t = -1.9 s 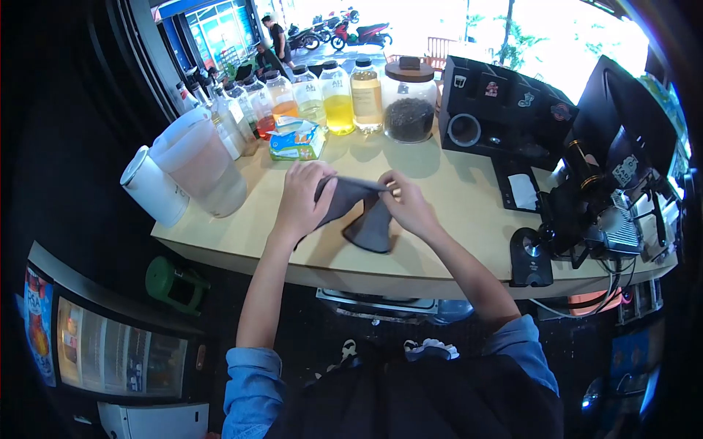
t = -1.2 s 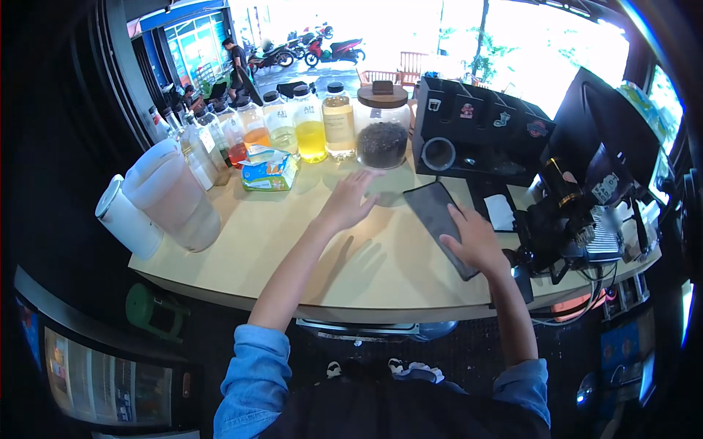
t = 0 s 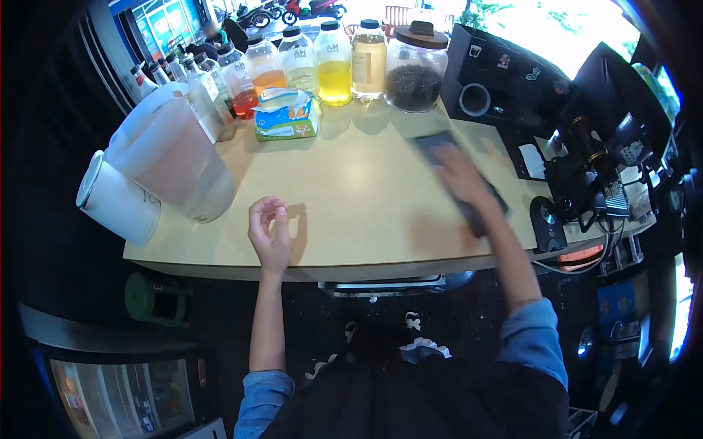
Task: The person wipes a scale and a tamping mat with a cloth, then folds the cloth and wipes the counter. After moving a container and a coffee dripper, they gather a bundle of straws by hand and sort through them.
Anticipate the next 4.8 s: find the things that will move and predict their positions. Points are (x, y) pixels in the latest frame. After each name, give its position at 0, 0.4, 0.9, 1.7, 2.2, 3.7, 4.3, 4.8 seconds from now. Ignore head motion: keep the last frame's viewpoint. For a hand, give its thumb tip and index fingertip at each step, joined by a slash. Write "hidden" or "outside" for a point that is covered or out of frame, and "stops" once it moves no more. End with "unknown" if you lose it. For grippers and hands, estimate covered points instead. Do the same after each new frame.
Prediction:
gray cloth with black trim: (459, 181) (399, 212) (325, 250) (439, 195) (509, 224) (568, 343) (584, 361) (588, 372)
left hand: (279, 209)/(273, 199) (199, 247)/(191, 241) (235, 251)/(226, 244) (412, 224)/(408, 212) (418, 227)/(413, 214) (579, 328)/(575, 314) (591, 357)/(590, 350) (595, 353)/(594, 348)
right hand: (441, 170)/(437, 150) (370, 205)/(373, 176) (297, 285)/(270, 273) (406, 188)/(405, 163) (499, 211)/(507, 192) (585, 336)/(582, 325) (595, 364)/(609, 349) (601, 369)/(607, 365)

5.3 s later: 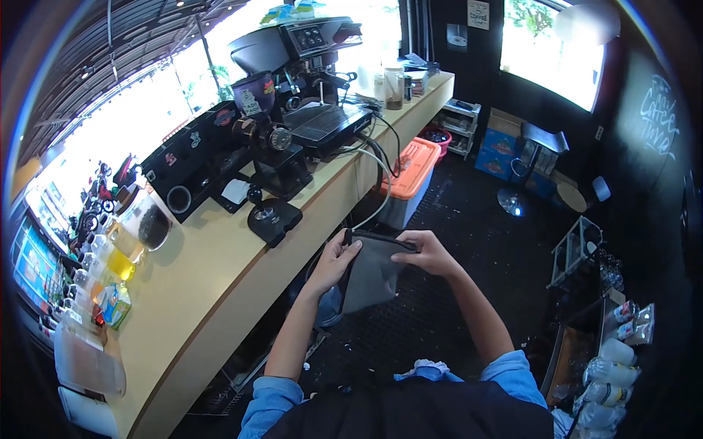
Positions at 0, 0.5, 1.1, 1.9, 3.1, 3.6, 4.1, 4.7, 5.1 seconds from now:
gray cloth with black trim: (371, 270) (334, 267) (165, 291) (183, 311) (209, 304) (364, 300) (478, 268) (477, 160) (487, 134)
left hand: (361, 242)/(363, 240) (305, 260)/(307, 256) (131, 295)/(129, 291) (159, 319)/(157, 314) (192, 302)/(194, 297) (350, 290)/(352, 281) (477, 248)/(478, 246) (471, 147)/(472, 149) (484, 124)/(482, 124)
right hand: (393, 261)/(389, 245) (357, 253)/(356, 247) (163, 259)/(164, 260) (184, 292)/(186, 291) (207, 299)/(208, 292) (375, 301)/(376, 296) (493, 280)/(493, 277) (491, 161)/(491, 159) (496, 131)/(495, 132)

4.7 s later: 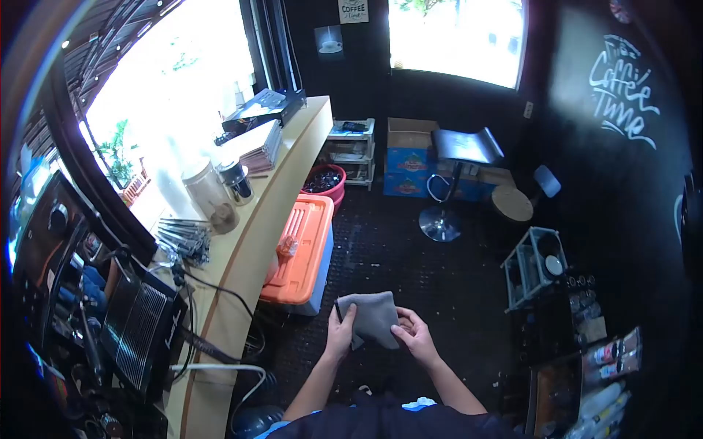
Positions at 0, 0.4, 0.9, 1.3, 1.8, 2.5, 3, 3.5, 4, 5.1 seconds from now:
gray cloth with black trim: (369, 318) (384, 216) (334, 146) (299, 123) (288, 128) stops
tall lidded plastic container of brown powder: (210, 198) (210, 198) (210, 198) (210, 198) (210, 198) (210, 198) (210, 198) (210, 198) (203, 195) (329, 339)
left hand: (352, 306)/(356, 302) (374, 204)/(371, 202) (329, 143)/(319, 140) (297, 119)/(282, 114) (302, 126)/(291, 127) (310, 128)/(295, 136) (280, 175)/(269, 179) (238, 198)/(220, 215) (226, 189)/(198, 207) (333, 305)/(325, 341)
right hand: (392, 330)/(393, 311) (397, 211)/(396, 210) (344, 141)/(342, 136) (307, 122)/(304, 116) (297, 132)/(289, 127) (308, 126)/(296, 130) (309, 178)/(305, 177) (265, 186)/(262, 187) (263, 164)/(258, 161) (348, 306)/(312, 338)

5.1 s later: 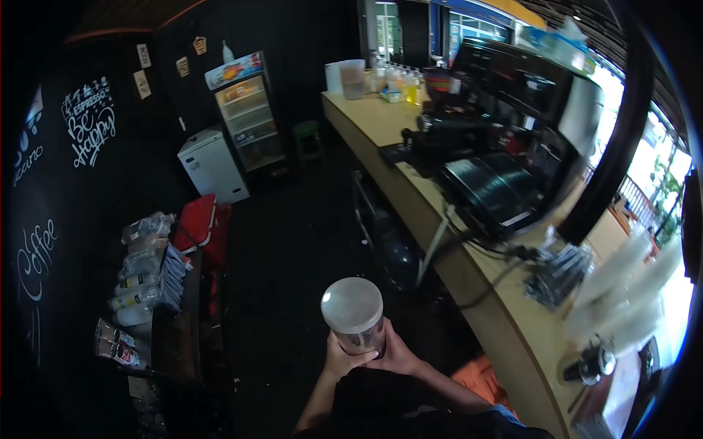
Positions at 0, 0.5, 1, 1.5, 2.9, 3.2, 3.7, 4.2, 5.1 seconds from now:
tall lidded plastic container of brown powder: (355, 318) (284, 215) (330, 143) (382, 101) (403, 96) stops
left hand: (375, 352)/(360, 318) (295, 241)/(285, 221) (327, 164)/(328, 150) (361, 121)/(362, 113) (346, 141)/(351, 140) (326, 243)/(333, 244) (344, 301)/(350, 301) (370, 389)/(376, 388) (552, 392)/(559, 381)
right hand: (363, 363)/(372, 313) (286, 253)/(297, 220) (322, 165)/(340, 148) (369, 114)/(390, 108) (346, 149)/(345, 154) (288, 273)/(294, 278) (272, 323)/(271, 327) (282, 394)/(279, 395) (550, 435)/(553, 434)

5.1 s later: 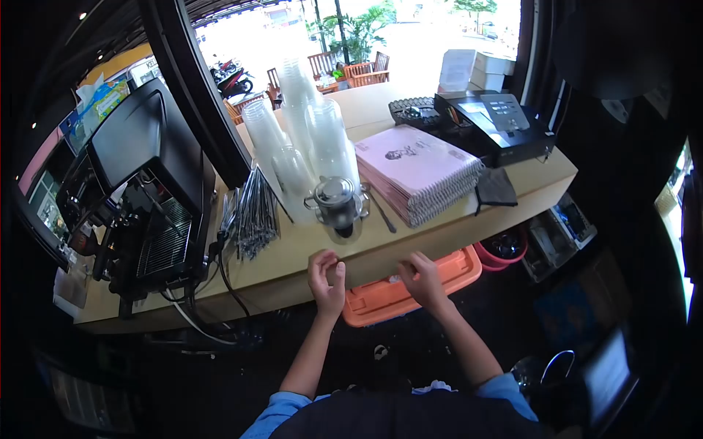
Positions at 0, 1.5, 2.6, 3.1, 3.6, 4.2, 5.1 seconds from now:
metal coffee dripper on a glass mug: (338, 209) (338, 306) outside (118, 407) (96, 366) (89, 289) (100, 267)
long metal spoon: (379, 207) (365, 259) (172, 416) (122, 372) (96, 317) (112, 273) (113, 269)
left hand: (344, 263)/(336, 252) (376, 310)/(362, 305) outside (131, 406)/(119, 402) (104, 370)/(98, 364) (94, 302)/(91, 289) (105, 280)/(98, 266)
right hand: (402, 264)/(404, 259) (394, 275)/(391, 276) (183, 420)/(183, 420) (129, 376)/(129, 376) (99, 327)/(99, 325) (112, 286)/(110, 277) (111, 281)/(112, 273)

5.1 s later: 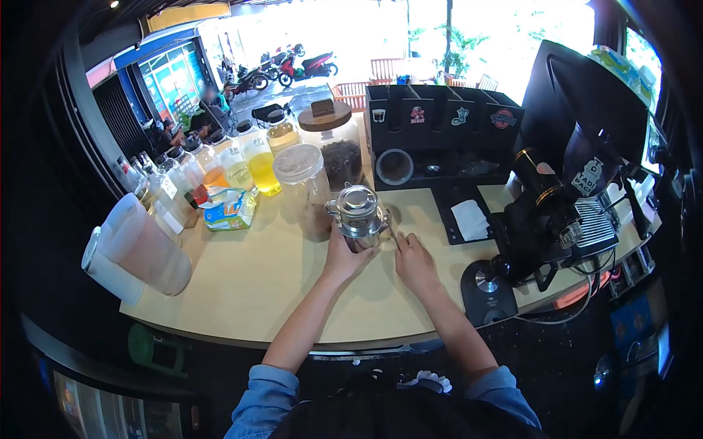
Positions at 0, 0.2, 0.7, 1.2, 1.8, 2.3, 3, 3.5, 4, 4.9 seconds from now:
long metal spoon: (393, 228) (391, 230) (397, 243) (397, 243) (397, 243) (397, 243) hidden hidden hidden hidden
left hand: (379, 249)/(351, 214) (377, 251)/(350, 215) (359, 298)/(338, 269) (367, 426)/(365, 418) (420, 415)/(418, 408) (508, 390)/(502, 387) (589, 315)/(584, 315) (640, 257)/(636, 256) (643, 258)/(640, 255) (619, 214)/(615, 199)
right hand: (401, 253)/(403, 237) (396, 255)/(400, 239) (408, 286)/(414, 269) outside outside outside (614, 316)/(612, 317) (629, 216)/(630, 204) (613, 207)/(615, 197) (606, 215)/(607, 195)

